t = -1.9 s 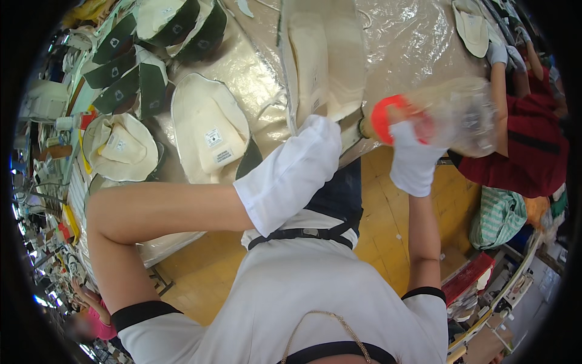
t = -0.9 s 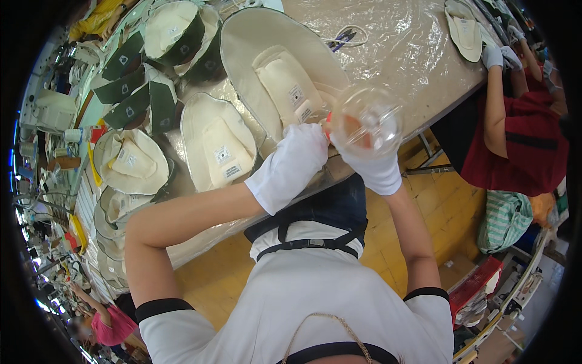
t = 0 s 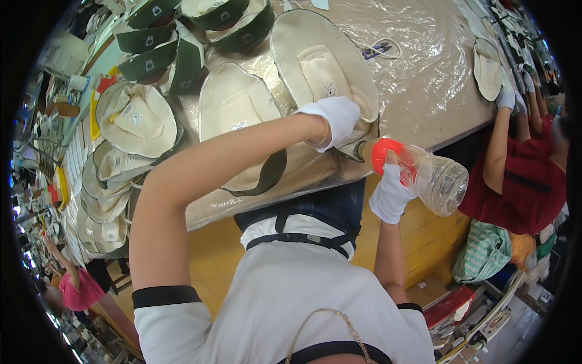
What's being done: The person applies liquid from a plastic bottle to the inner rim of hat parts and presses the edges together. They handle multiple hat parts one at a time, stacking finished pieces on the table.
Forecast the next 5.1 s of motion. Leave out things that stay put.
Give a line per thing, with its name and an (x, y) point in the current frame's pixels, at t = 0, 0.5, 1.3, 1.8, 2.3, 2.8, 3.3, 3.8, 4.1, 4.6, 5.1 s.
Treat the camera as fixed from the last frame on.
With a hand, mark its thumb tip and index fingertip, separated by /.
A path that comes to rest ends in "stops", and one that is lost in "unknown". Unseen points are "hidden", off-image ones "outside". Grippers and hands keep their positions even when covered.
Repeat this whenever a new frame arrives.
clear plastic bottle with red label: (414, 169) (412, 144) (410, 137) (407, 134) (384, 147) (382, 142) (377, 162) (378, 149) (375, 157) (408, 161) (389, 157)
green fabric piece with cream lining: (325, 80) (331, 78) (324, 88) (320, 89) (298, 100) (294, 106) (291, 108) (288, 112) (287, 111) (292, 108) (293, 111)
left hand: (339, 134)/(335, 128) (347, 138)/(344, 130) (349, 135)/(345, 134) (350, 138)/(349, 136) (338, 141)/(334, 130) (329, 164)/(322, 151) (320, 144)/(317, 141) (324, 142)/(316, 148) (324, 146)/(316, 150) (326, 148)/(317, 155) (326, 155)/(314, 162)
right hand: (384, 153)/(407, 148) (386, 137)/(410, 127) (377, 128)/(398, 121) (375, 132)/(390, 125) (353, 143)/(371, 132) (345, 149)/(373, 126) (339, 160)/(359, 145) (352, 140)/(368, 133) (342, 152)/(360, 141) (373, 154)/(399, 143) (355, 162)/(371, 132)

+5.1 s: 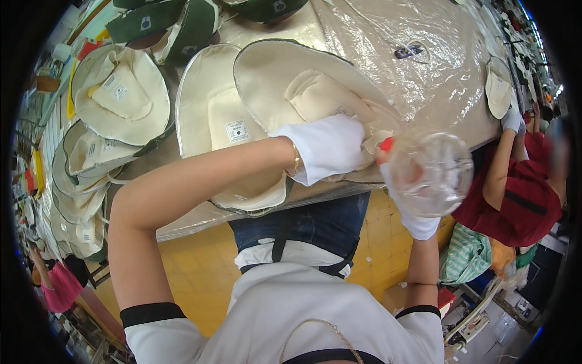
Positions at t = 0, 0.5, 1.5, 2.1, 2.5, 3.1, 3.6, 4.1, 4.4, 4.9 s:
clear plastic bottle with red label: (424, 169) (415, 161) (484, 155) (480, 129) (422, 78) (419, 84) (467, 140) (438, 152) (442, 151) (440, 143)
green fabric piece with cream lining: (318, 102) (322, 104) (331, 106) (328, 101) (326, 97) (325, 98) (326, 107) (338, 107) (325, 107) (317, 105)
left hand: (352, 158)/(337, 164) (365, 161)/(347, 169) (398, 144)/(379, 134) (367, 119)/(367, 119) (373, 127)/(373, 134) (373, 123)/(375, 134) (381, 113)/(373, 138) (377, 190)/(383, 118) (373, 137)/(361, 130) (357, 138)/(348, 127)
right hand: (384, 169)/(410, 141) (382, 165)/(404, 141) (505, 158)/(492, 136) (465, 116)/(479, 109) (396, 90)/(409, 72) (390, 91)/(398, 83) (485, 136)/(460, 124) (455, 148)/(435, 134) (458, 150)/(439, 136) (453, 136)/(428, 122)

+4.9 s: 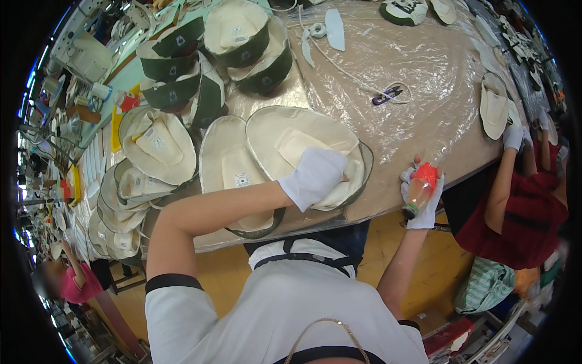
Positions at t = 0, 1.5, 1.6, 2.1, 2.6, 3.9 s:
clear plastic bottle with red label: (425, 177) hidden (433, 159) stops
green fabric piece with cream lining: (308, 155) (312, 153) (312, 154) (311, 150) (309, 154) (327, 159)
left hand: (343, 180)/(335, 171) (340, 195)/(348, 180) (339, 195)/(347, 179) (319, 185)/(329, 169) (324, 172)/(333, 167) (305, 155)/(312, 152)
right hand: (438, 168)/(415, 157) (376, 155)/(378, 119) (365, 162)/(361, 120) (356, 166)/(352, 115) (353, 168)/(350, 109) (357, 157)/(360, 148)

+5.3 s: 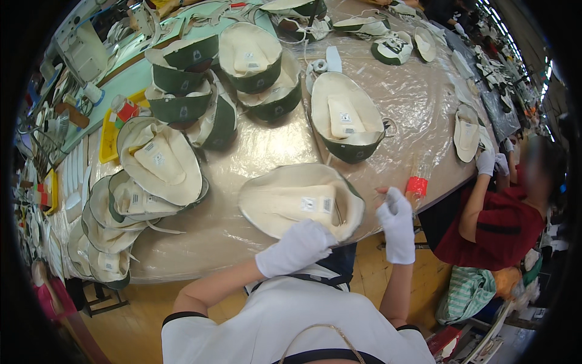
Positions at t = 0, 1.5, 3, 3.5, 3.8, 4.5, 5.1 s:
left hand: (327, 248)/(328, 242) (339, 144)/(328, 143) (331, 143)/(323, 140) (338, 144)/(340, 142) (336, 145)/(336, 144) (343, 179)/(325, 174) (353, 216)/(345, 209)
right hand: (378, 201)/(377, 195) (352, 131)/(372, 121) (354, 146)/(368, 133) (354, 145)/(362, 128) (356, 127)/(360, 116) (374, 223)/(375, 216) (376, 221)/(379, 210)

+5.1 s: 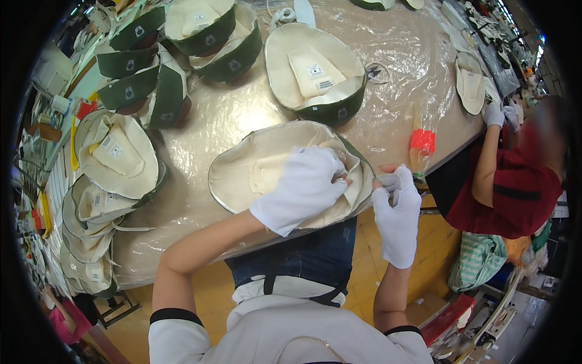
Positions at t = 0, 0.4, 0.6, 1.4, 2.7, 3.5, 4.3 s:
green fabric piece with cream lining: (291, 177) (288, 182) (289, 180) (298, 167) (297, 185) (295, 184) (298, 190)
left hand: (347, 184)/(336, 177) (327, 182)/(327, 172) (289, 170)/(307, 159) (348, 200)/(360, 193) (339, 183)/(354, 173) (337, 179)/(342, 175) (343, 198)/(349, 187)
right hand: (376, 188)/(379, 174) (376, 186)/(381, 182) (379, 185)/(384, 180) (385, 200)/(395, 193) (372, 169)/(375, 160) (360, 145)/(367, 146) (375, 204)/(371, 171)

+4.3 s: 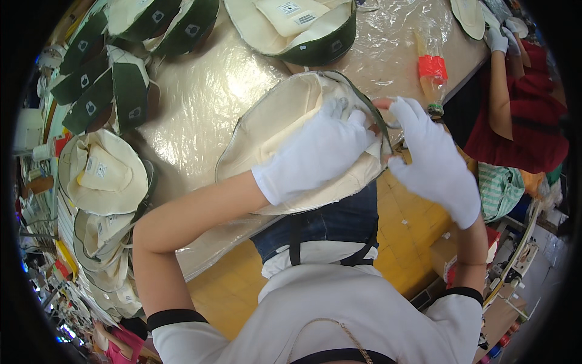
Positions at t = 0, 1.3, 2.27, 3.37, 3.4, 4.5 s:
clear plastic bottle with red label: (432, 66) (432, 66) (432, 66) (492, 68) (500, 73) (345, 159)
green fabric piece with cream lining: (304, 146) (322, 157) (324, 151) (330, 151) (329, 151) (313, 161)
left hand: (356, 145)/(361, 131) (347, 134)/(352, 117) (352, 129)/(367, 106) (357, 131)/(369, 106) (358, 131)/(370, 106) (345, 118)/(357, 102)
right hand: (395, 147)/(384, 110) (367, 97)/(331, 79) (380, 80)/(337, 64) (490, 75)/(472, 51) (497, 87)/(479, 55) (347, 132)/(331, 114)

